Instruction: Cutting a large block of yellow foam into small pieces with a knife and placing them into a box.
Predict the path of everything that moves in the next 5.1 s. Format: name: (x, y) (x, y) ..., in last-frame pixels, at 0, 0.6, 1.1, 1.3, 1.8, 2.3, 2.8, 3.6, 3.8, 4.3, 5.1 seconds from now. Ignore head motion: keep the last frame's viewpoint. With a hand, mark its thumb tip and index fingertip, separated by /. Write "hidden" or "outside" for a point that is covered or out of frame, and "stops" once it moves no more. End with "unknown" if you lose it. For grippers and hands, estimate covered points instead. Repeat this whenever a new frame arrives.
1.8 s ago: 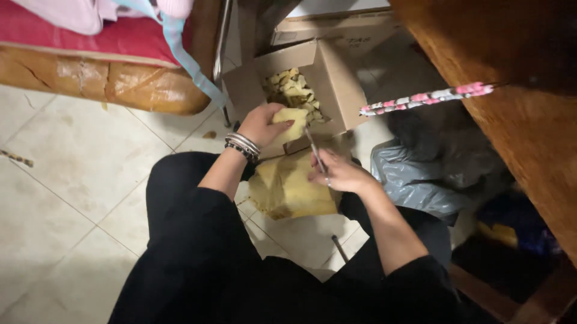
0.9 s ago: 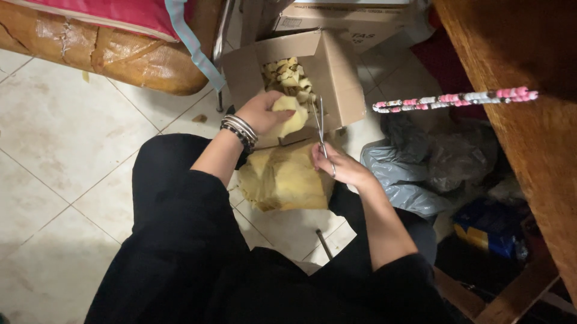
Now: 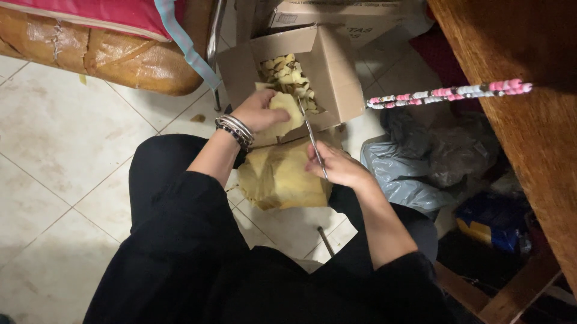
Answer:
metal scissors: (312, 138) (301, 130) (302, 134) (310, 132) (306, 133) (311, 132) (306, 130) (310, 141) (306, 134) (304, 137) (339, 127)
hand-sized yellow foam piece: (285, 113) (286, 119) (287, 119) (276, 107) (291, 120) (285, 109) (290, 118) (288, 120) (289, 119) (278, 113) (278, 83)
left hand: (286, 112)/(279, 99) (290, 117)/(285, 111) (290, 115)/(283, 97) (283, 108)/(272, 95) (293, 119)/(291, 107) (289, 108)/(281, 92) (293, 116)/(287, 102) (285, 115)/(288, 97) (287, 120)/(284, 100) (278, 113)/(271, 89) (282, 85)/(269, 56)
right hand: (304, 168)/(310, 157) (292, 160)/(308, 157) (295, 161)/(308, 161) (304, 156)/(311, 157) (297, 161)/(309, 155) (302, 158)/(308, 155) (296, 157)/(312, 154) (298, 167)/(307, 155) (296, 164)/(310, 157) (296, 156)/(303, 159) (318, 128)/(337, 139)

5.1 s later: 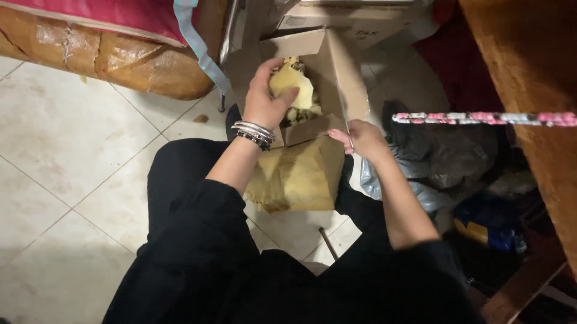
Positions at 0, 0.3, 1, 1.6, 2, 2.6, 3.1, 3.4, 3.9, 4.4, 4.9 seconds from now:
metal scissors: (348, 131) (349, 144) (322, 129) (323, 140) (321, 131) (317, 134) (321, 136) (318, 138) (316, 133) (317, 134) (321, 135)
hand-sized yellow foam piece: (291, 87) (312, 100) (305, 103) (314, 113) (298, 105) (301, 110) (294, 103) (306, 112) (296, 102) (306, 115) (297, 108)
left hand: (295, 90)/(282, 60) (312, 106)/(309, 79) (307, 101)/(300, 85) (315, 118)/(310, 110) (300, 107)/(289, 92) (304, 112)/(299, 101) (298, 104)/(286, 91) (311, 116)/(300, 105) (304, 104)/(292, 90) (310, 120)/(307, 112) (297, 110)/(299, 94)
right hand: (328, 132)/(346, 142) (333, 161)/(333, 158) (309, 154)/(317, 158) (309, 161)/(324, 151) (310, 154)/(315, 154) (306, 160)/(314, 158) (317, 159)/(314, 157) (308, 164)/(314, 157) (311, 154)/(311, 158) (305, 158)/(318, 157) (315, 155)/(316, 157)

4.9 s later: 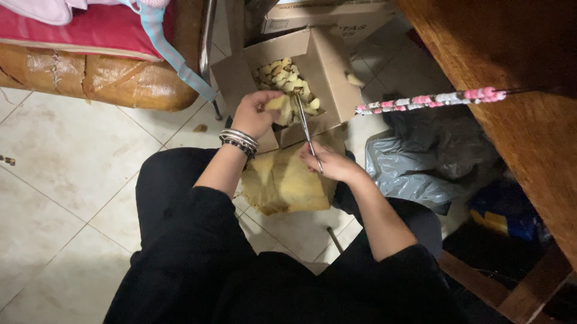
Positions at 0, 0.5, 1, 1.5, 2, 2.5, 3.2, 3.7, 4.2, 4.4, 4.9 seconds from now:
hand-sized yellow foam piece: (280, 109) (283, 114) (273, 102) (295, 116) (279, 107) (286, 108) (282, 104) (287, 112) (294, 111) (289, 106) (277, 101)
left hand: (280, 110)/(280, 94) (283, 114)/(279, 102) (278, 106)/(264, 95) (295, 118)/(289, 113) (281, 111)/(276, 100) (287, 115)/(277, 98) (276, 111)/(276, 95) (282, 118)/(282, 105) (292, 122)/(290, 102) (293, 113)/(286, 100) (280, 110)/(272, 96)
right hand: (301, 154)/(304, 156) (290, 158)/(297, 158) (293, 154)/(297, 159) (292, 159)/(302, 153) (289, 155)/(295, 160) (295, 162)/(298, 156) (301, 154)/(303, 158) (293, 154)/(298, 157) (296, 158)/(300, 154) (292, 155)/(301, 155) (299, 153)/(300, 157)

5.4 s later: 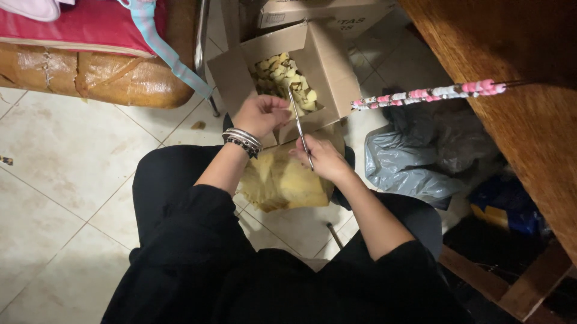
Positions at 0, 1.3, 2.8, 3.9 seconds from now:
metal scissors: (300, 130) (350, 114) outside (337, 107)
large yellow foam block: (285, 176) (285, 176) (300, 194) (278, 184)
left hand: (289, 116)/(289, 108) (295, 100)/(287, 81) (298, 191)/(297, 172) (285, 199)/(284, 193)
right hand: (292, 152)/(298, 151) (340, 124)/(337, 134) outside (337, 103)/(341, 103)

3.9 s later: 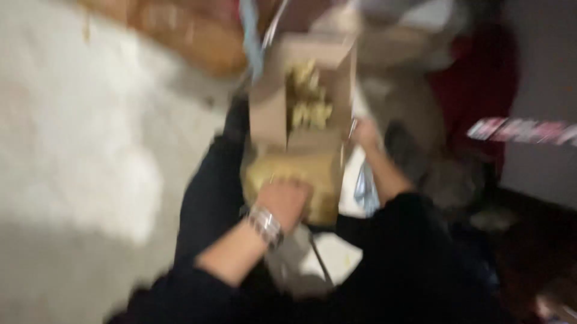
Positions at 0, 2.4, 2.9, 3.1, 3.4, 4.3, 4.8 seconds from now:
metal scissors: (352, 129) (366, 160) (401, 124) (395, 119) (388, 114) (392, 108) (374, 102)
large yellow foam block: (293, 184) (310, 194) stops
left hand: (303, 201)/(303, 196) (329, 147)/(337, 144) (350, 145)/(352, 142) (348, 145)/(356, 142) (352, 140)/(353, 140) (357, 134)/(361, 134) (357, 126)/(355, 133)
right hand: (354, 125)/(356, 126) (373, 167)/(368, 163) (396, 143)/(393, 123) unknown

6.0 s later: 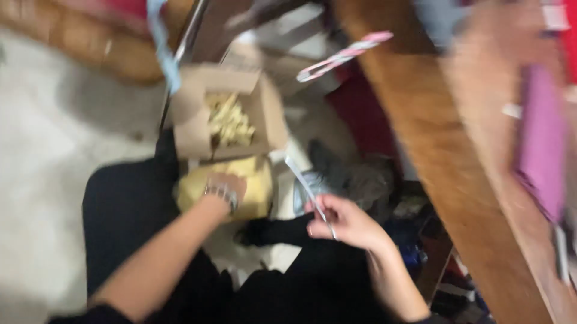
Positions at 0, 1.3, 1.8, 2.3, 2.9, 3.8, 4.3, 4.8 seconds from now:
large yellow foam block: (227, 187) (233, 166) (230, 171) (225, 175) stops
pointed kitchen knife: hidden hidden hidden hidden (254, 187) (249, 182) (257, 192) (244, 176)
left hand: (240, 187)/(236, 187) (217, 188)/(220, 180) (225, 193)/(220, 169) (237, 198)/(226, 170) (237, 187)/(228, 170) (223, 173)/(223, 173) (236, 178)/(214, 167) (234, 162)/(221, 187)

